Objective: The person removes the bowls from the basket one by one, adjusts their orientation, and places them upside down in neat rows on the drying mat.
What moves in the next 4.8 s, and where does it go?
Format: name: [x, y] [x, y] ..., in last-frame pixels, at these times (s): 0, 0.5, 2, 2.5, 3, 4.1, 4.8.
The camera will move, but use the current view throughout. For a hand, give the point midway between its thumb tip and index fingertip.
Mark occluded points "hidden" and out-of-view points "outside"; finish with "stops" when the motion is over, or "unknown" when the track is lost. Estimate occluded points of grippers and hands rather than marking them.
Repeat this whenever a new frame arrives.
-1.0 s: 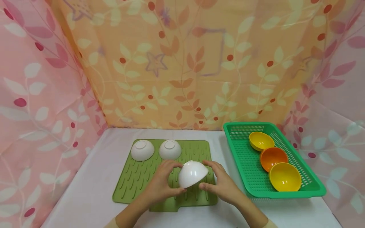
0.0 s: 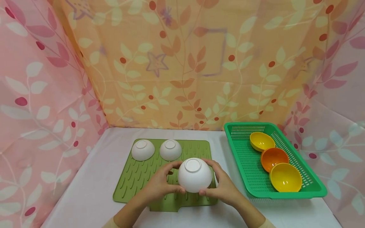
white bowl: [194, 175] [193, 168] [197, 149] stops
left hand: [184, 177] [185, 171] [190, 151] [190, 151] [199, 145] stops
right hand: [199, 176] [198, 170] [202, 151] [201, 152] [200, 152] [199, 163] [260, 166]

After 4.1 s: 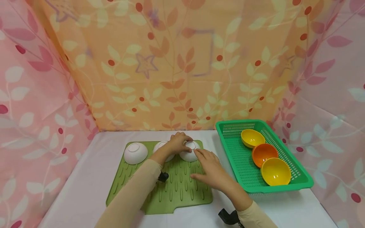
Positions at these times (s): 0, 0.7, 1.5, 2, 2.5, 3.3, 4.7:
yellow bowl: [276, 172] [276, 172] [276, 172] [274, 171] [273, 172] [268, 163] [192, 188]
right hand: [193, 163] [252, 162] [274, 168] [276, 173] [274, 175] [267, 164] [191, 189]

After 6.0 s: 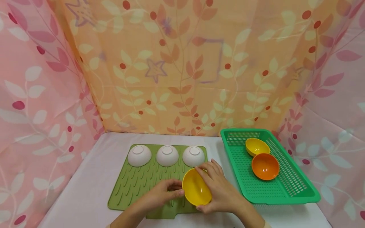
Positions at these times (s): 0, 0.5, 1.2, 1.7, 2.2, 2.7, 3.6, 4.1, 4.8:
yellow bowl: [197, 187] [194, 184] [189, 179] [189, 181] [189, 178] [186, 177] [136, 177] [131, 179] [129, 180]
left hand: [185, 190] [185, 185] [182, 185] [182, 188] [180, 180] [177, 179] [127, 178] [122, 180] [122, 182]
right hand: [195, 189] [193, 186] [197, 176] [193, 181] [195, 179] [191, 179] [139, 178] [134, 181] [133, 183]

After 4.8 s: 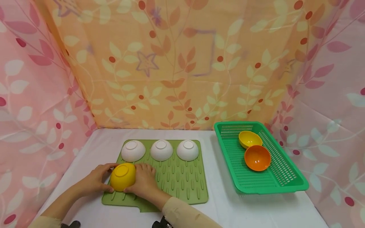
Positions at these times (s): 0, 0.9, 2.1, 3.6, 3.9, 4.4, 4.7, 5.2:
orange bowl: [258, 158] [258, 158] [258, 158] [253, 158] [252, 155] [250, 140] [238, 140] [211, 155]
left hand: [116, 178] [121, 172] stops
right hand: [127, 179] [126, 179] [218, 135] [256, 158] [255, 156] [253, 141] [242, 140] [213, 156]

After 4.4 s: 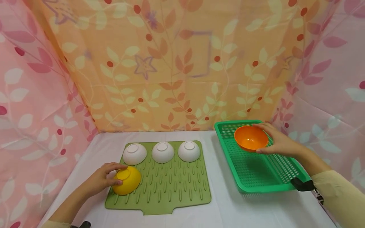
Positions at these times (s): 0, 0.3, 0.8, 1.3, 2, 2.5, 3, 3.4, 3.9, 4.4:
orange bowl: [251, 138] [239, 138] [212, 154] [196, 164] [190, 170] [187, 172] [186, 172] [180, 169] [180, 169] [183, 173]
left hand: [123, 176] [123, 176] [123, 176] [123, 176] [157, 168] [175, 175] [176, 176] [171, 170] [173, 175] [175, 179]
right hand: [254, 139] [242, 139] [215, 155] [198, 165] [193, 170] [191, 173] [190, 174] [194, 165] [191, 168] [188, 173]

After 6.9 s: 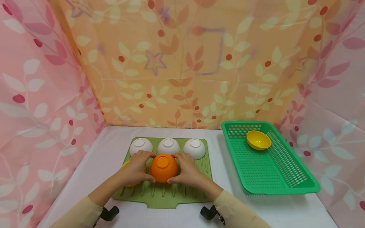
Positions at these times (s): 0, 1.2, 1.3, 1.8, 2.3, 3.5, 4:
left hand: [155, 170] [155, 174] [155, 173] [161, 165] [163, 166] stops
right hand: [168, 169] [167, 172] [168, 172] [168, 172] [168, 172] [219, 125] [253, 129]

